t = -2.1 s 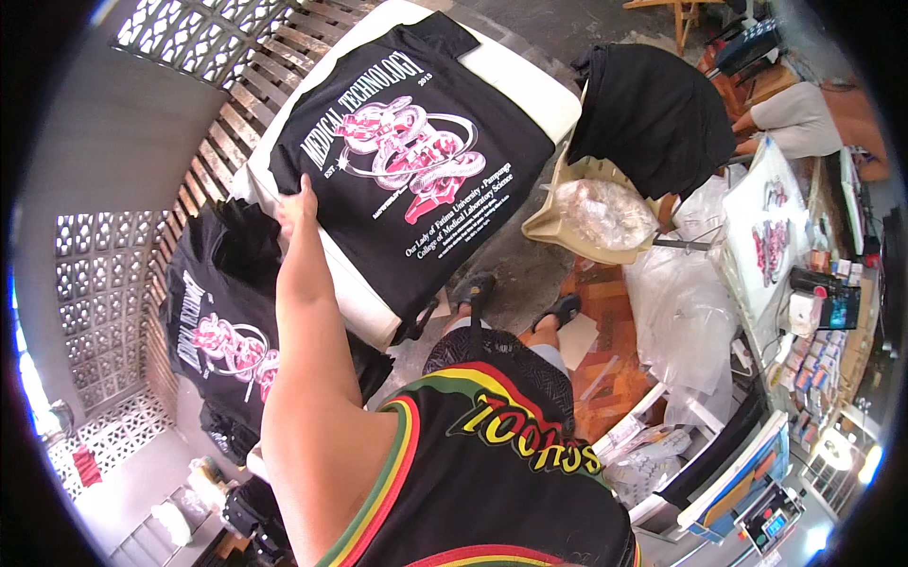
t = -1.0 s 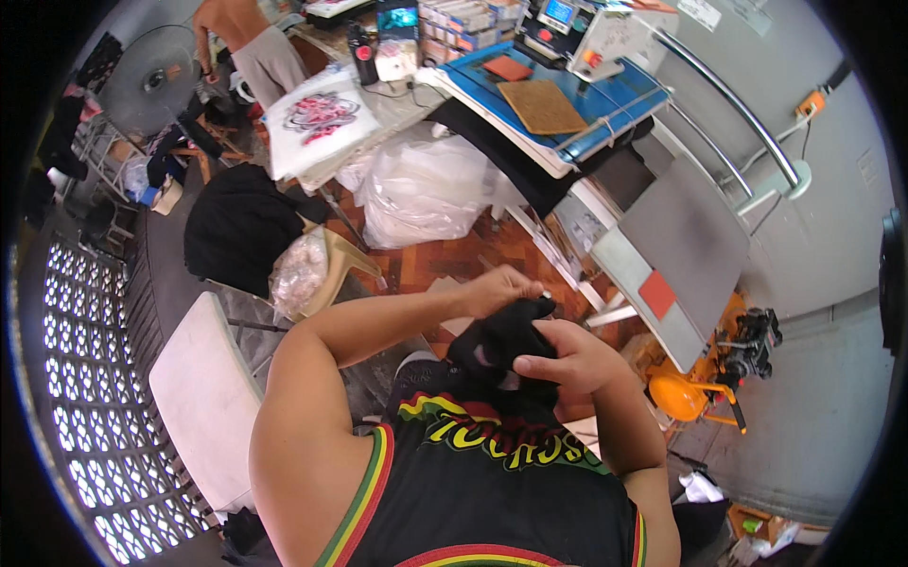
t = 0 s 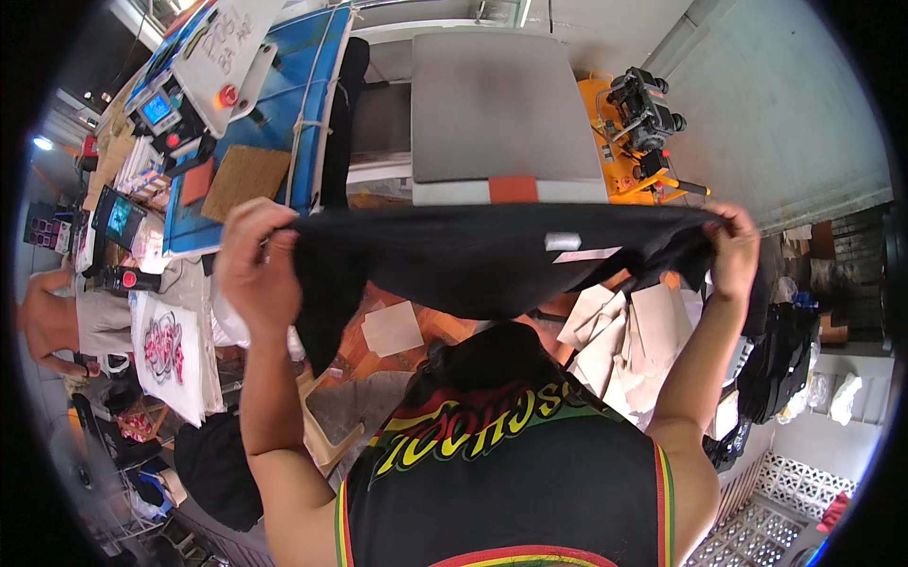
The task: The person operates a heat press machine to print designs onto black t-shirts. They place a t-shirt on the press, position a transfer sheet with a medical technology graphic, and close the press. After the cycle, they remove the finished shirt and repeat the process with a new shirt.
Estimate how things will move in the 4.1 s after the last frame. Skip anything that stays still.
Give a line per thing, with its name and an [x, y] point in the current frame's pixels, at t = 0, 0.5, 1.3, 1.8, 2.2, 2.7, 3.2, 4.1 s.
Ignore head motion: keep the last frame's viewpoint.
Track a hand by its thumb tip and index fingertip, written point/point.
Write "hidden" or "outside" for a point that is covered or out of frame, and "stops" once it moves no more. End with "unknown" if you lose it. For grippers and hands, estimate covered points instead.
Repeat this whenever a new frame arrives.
black t-shirt with pink Medical Technology print: [475, 262] [494, 116] [501, 129] [502, 135] [508, 134] stops
blue and white sliding heat press head: [234, 113] [234, 113] [234, 113] [234, 113] [234, 113] [234, 113] [255, 93] [414, 68]
small chest logo transfer film: [585, 255] [549, 72] [520, 59] hidden hidden hidden hidden hidden
left hand: [286, 223]/[284, 210] [369, 4]/[362, 4] [440, 52]/[446, 37] [409, 226]/[404, 219] [403, 225]/[406, 227] [259, 197]/[251, 173] [228, 140]/[196, 143] [244, 305]/[247, 307]
right hand: [713, 224]/[709, 204] [610, 25]/[610, 26] [516, 69]/[503, 58] [631, 123]/[630, 128] [626, 214]/[625, 217] [598, 301]/[598, 304] [561, 279]/[560, 274] [429, 73]/[485, 19]

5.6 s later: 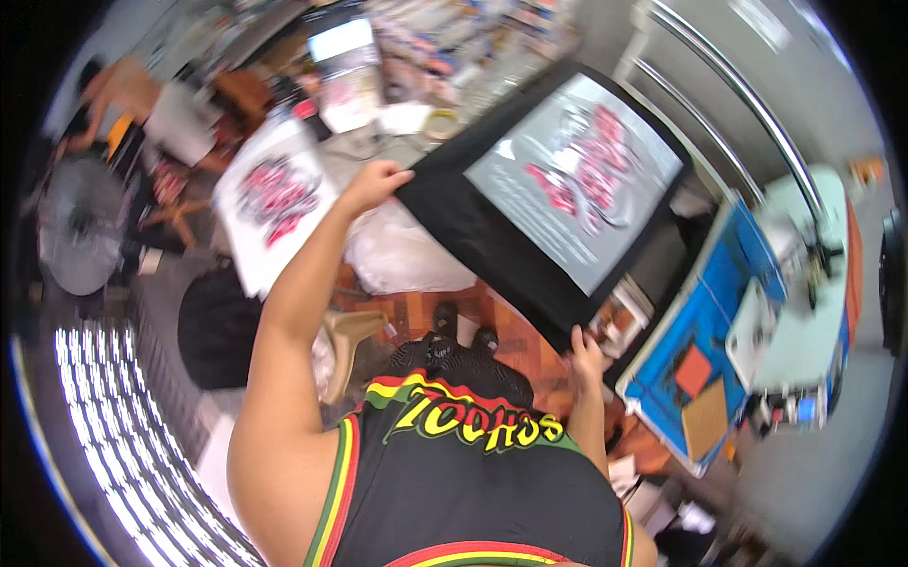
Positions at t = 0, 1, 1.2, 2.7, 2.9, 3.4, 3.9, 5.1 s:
black t-shirt with large transfer sheet: [553, 198] [182, 531] [221, 566] [227, 512] [227, 512] [227, 512] [227, 512] hidden
plain black t-shirt with neck label: [217, 329] [217, 329] [217, 329] [225, 346] [233, 342] [160, 358] [277, 416] [503, 330]
left hand: [411, 174]/[403, 186] outside outside [218, 354]/[222, 354] [222, 312]/[227, 321] [147, 360]/[149, 360] [206, 445]/[215, 352] [397, 282]/[406, 267]
right hand: [574, 327]/[570, 330] [117, 435]/[120, 434] [185, 469]/[189, 468] [441, 336]/[443, 334] [428, 367]/[434, 362] [306, 332]/[312, 331] [276, 358]/[261, 369] [619, 386]/[627, 387]

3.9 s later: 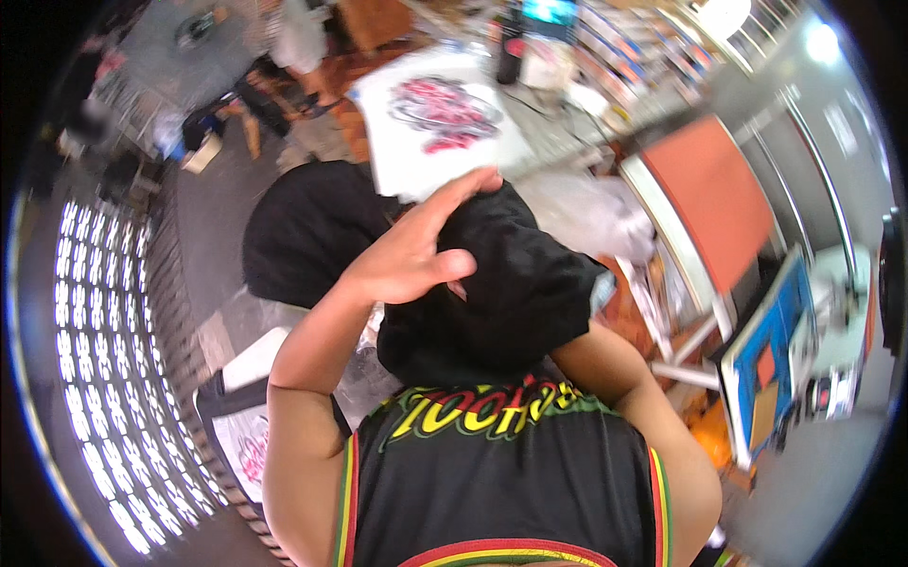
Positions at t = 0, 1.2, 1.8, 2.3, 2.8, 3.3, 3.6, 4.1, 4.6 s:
plain black t-shirt with neck label: [497, 291] [686, 285] [723, 202] [687, 221] [682, 224] [693, 213] stops
small neck label transfer film: hidden hidden [759, 204] [732, 199] [715, 204] [719, 197] stops
left hand: [471, 269]/[490, 171] [622, 215]/[634, 206] [696, 105]/[682, 101] [642, 145]/[646, 163] [613, 152]/[605, 152] [705, 196]/[705, 190] [700, 199]/[706, 189] [705, 200]/[714, 184] [706, 199]/[713, 183]
right hand: [512, 227]/[471, 235] [739, 357]/[748, 356] [801, 293]/[798, 307] [723, 310]/[703, 299] [715, 329]/[709, 334] [712, 206]/[716, 208] [712, 205]/[716, 201] [712, 200]/[713, 187] [711, 200]/[713, 189]

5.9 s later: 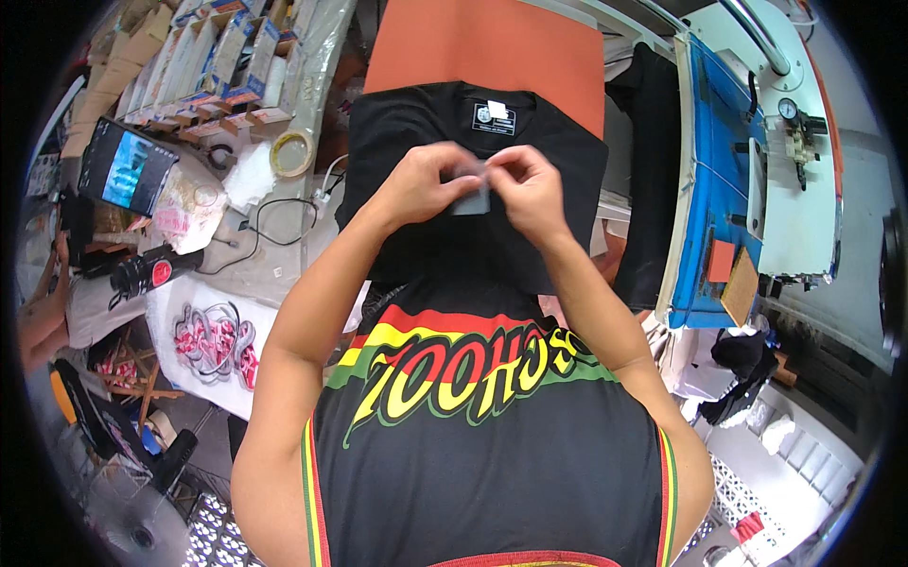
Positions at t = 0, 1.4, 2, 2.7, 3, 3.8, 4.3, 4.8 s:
plain black t-shirt with neck label: [472, 206] [480, 189] [487, 227] [475, 241] [491, 182] [477, 121] [491, 126] [487, 132]
left hand: [476, 184]/[471, 171] [378, 101]/[374, 88] [315, 161]/[316, 145] [314, 185]/[320, 176] [324, 77]/[327, 75] outside [493, 7]/outside [381, 18]/[391, 14]
right hand: [492, 166]/[492, 164] [611, 146]/[617, 144] [662, 215]/[664, 207] [641, 235]/[649, 231] [659, 154]/[664, 157] [618, 27]/[623, 26] [552, 35]/[572, 20] [586, 229]/[584, 231]

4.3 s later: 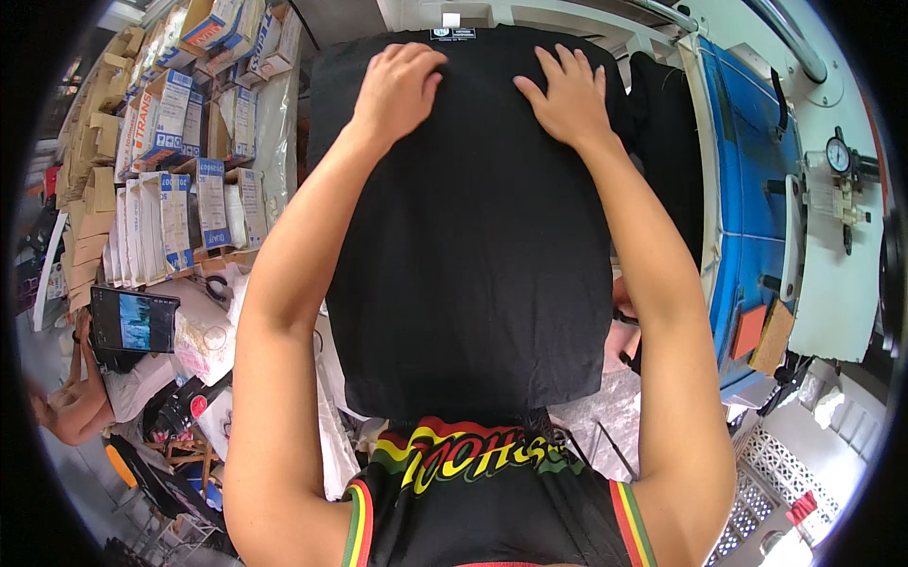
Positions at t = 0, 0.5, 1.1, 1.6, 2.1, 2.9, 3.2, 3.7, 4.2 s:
plain black t-shirt with neck label: [472, 227] [470, 239] [467, 240] [471, 251] [455, 273] [465, 226] [465, 216] [452, 206] [462, 206]
left hand: [437, 72]/[444, 57] [307, 139]/[317, 127] [331, 351]/[331, 344] [313, 341]/[314, 338] [315, 337]/[324, 320] [314, 303]/[355, 296] [304, 144]/[350, 143] [275, 111]/[290, 108] [288, 109]/[273, 106]
right hand: [522, 83]/[544, 51] [600, 309]/[600, 303] [614, 319]/[608, 318] [619, 305]/[607, 301] [620, 311]/[610, 304] [617, 275]/[587, 269] [623, 125]/[579, 129] [618, 92]/[630, 100] [616, 72]/[652, 70]

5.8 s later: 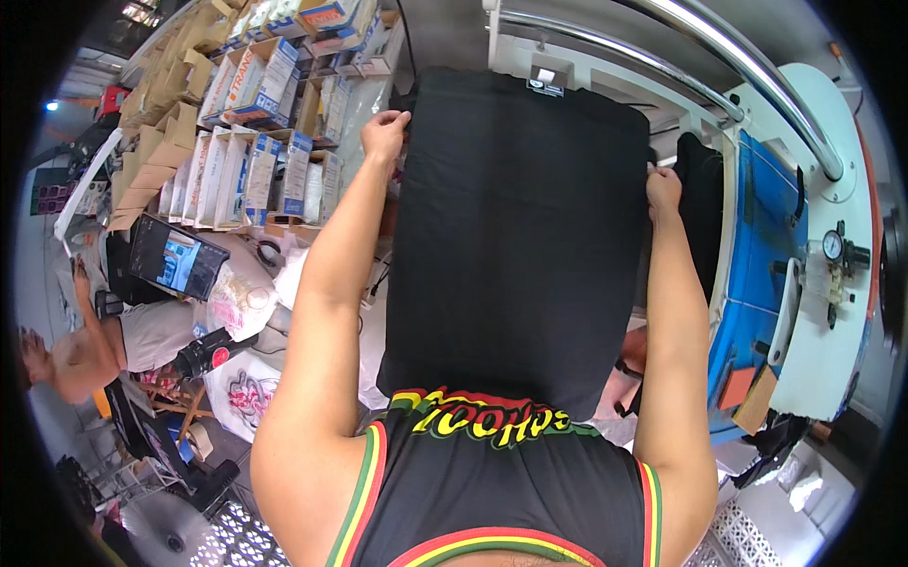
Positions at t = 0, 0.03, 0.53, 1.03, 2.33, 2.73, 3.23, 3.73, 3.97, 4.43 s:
plain black t-shirt with neck label: [518, 241] [514, 241] [513, 263] [506, 310] [504, 290] [470, 306] stops
left hand: [407, 112]/[400, 114] [405, 117]/[396, 119] [376, 327]/[384, 322] [372, 328]/[380, 330] [475, 391]/[492, 366] [412, 371]/[412, 367] [232, 300]/[226, 301] [236, 303]/[234, 301] [229, 307]/[232, 300] [227, 308]/[224, 306]
right hand: [647, 161]/[651, 167] [649, 164]/[653, 170] [622, 347]/[606, 343] [626, 356]/[614, 348] [626, 275]/[615, 270] [646, 296]/[647, 287] [550, 334]/[559, 313] [545, 336]/[554, 314] stops

